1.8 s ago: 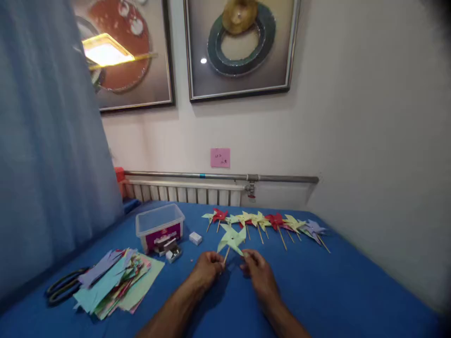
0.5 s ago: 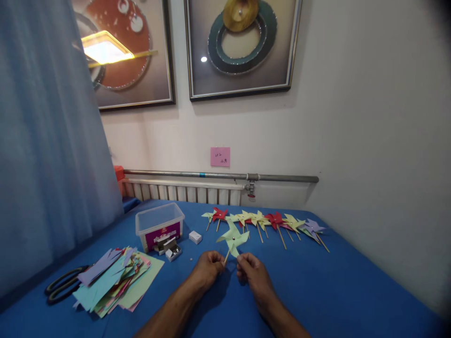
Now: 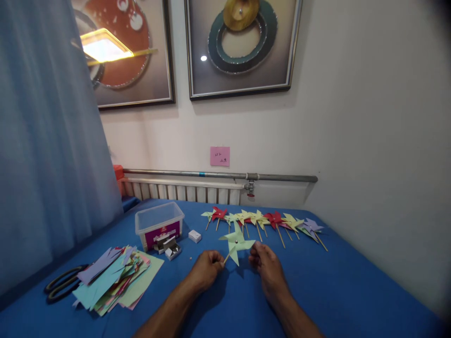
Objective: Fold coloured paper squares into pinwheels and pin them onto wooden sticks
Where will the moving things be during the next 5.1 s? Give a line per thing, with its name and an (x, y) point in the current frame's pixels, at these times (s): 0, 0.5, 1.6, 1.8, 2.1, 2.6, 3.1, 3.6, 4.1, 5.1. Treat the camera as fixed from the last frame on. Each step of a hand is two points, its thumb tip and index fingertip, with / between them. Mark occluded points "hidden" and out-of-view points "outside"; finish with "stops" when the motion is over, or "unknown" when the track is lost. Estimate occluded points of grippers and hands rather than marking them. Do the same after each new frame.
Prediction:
light green paper pinwheel on a stick: (236, 242) (234, 239) (233, 237) (231, 236) (225, 230) (219, 231) (220, 231) (227, 230) (255, 227) (302, 223)
left hand: (226, 266)/(223, 267) (226, 265)/(223, 266) (226, 263)/(222, 264) (224, 263)/(222, 263) (224, 258)/(221, 259) (230, 258)/(225, 261) (232, 256)/(225, 263) (232, 258)/(226, 265) (235, 264)/(229, 269) (238, 279)/(235, 283)
right hand: (252, 239)/(253, 249) (242, 248)/(247, 259) (246, 246)/(250, 258) (240, 249)/(245, 261) (228, 259)/(233, 268) (227, 266)/(228, 275) (229, 266)/(229, 274) (237, 264)/(234, 268) unknown

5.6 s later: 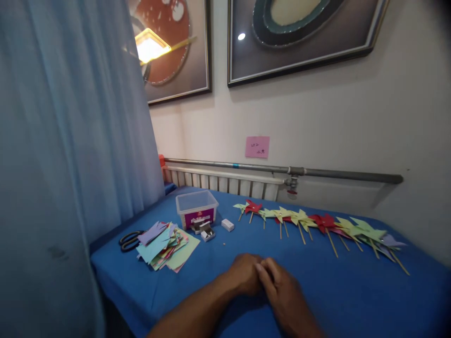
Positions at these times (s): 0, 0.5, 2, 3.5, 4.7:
lavender paper square: (153, 233) (156, 229) (171, 221) (273, 261) (275, 264)
right hand: (258, 263)/(263, 279) (252, 274)/(262, 291) (255, 269)/(262, 285) (279, 253)/(270, 254) (275, 253)/(266, 255)

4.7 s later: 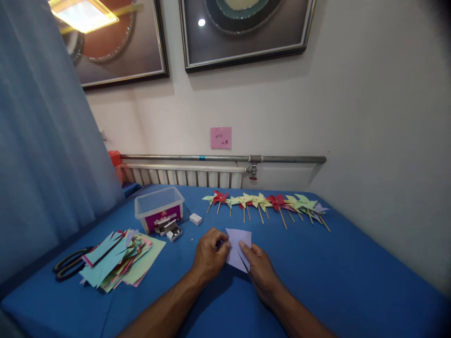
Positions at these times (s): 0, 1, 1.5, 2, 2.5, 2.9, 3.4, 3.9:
left hand: (226, 242)/(228, 244) (228, 237)/(226, 240) (224, 239)/(226, 242) (227, 244)/(234, 249) (227, 243)/(232, 249) (231, 244)/(233, 248) (234, 246)/(227, 249) (233, 250)/(225, 250)
right hand: (237, 239)/(231, 242) (238, 240)/(237, 238) (238, 240)/(235, 241) (239, 239)/(235, 243) (235, 244)/(235, 241) (237, 244)/(238, 240) (235, 246)/(235, 239) (233, 248)/(233, 240)

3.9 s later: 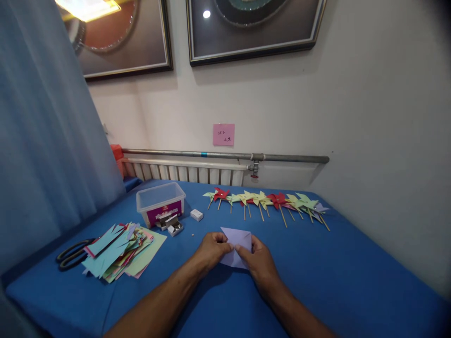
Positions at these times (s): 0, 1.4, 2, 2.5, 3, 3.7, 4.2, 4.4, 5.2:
right hand: (234, 243)/(234, 236) (242, 235)/(231, 239) (236, 237)/(235, 233) (231, 241)/(235, 232) (233, 241)/(234, 235) (235, 240)/(237, 234) (234, 239)/(237, 234) (235, 239)/(236, 235) (237, 235)/(239, 231)

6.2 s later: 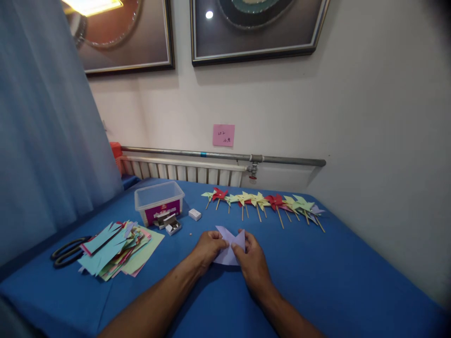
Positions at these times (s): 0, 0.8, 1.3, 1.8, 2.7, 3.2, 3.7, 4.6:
right hand: (232, 241)/(236, 229) (232, 239)/(235, 233) (231, 240)/(235, 233) (231, 241)/(234, 234) (231, 242)/(233, 234) (233, 242)/(235, 232) (236, 242)/(232, 228) (230, 243)/(228, 244)

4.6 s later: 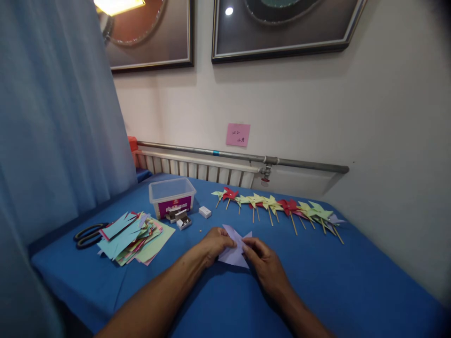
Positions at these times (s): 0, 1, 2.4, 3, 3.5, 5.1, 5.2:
lavender paper square: (235, 248) (237, 248) (239, 247) (239, 246) (239, 246) (232, 234) (233, 234)
right hand: (242, 244)/(239, 245) (240, 242)/(242, 248) (244, 243)/(245, 240) (244, 242)/(246, 240) (244, 243)/(247, 240) (237, 250)/(231, 245) (236, 247)/(232, 245)

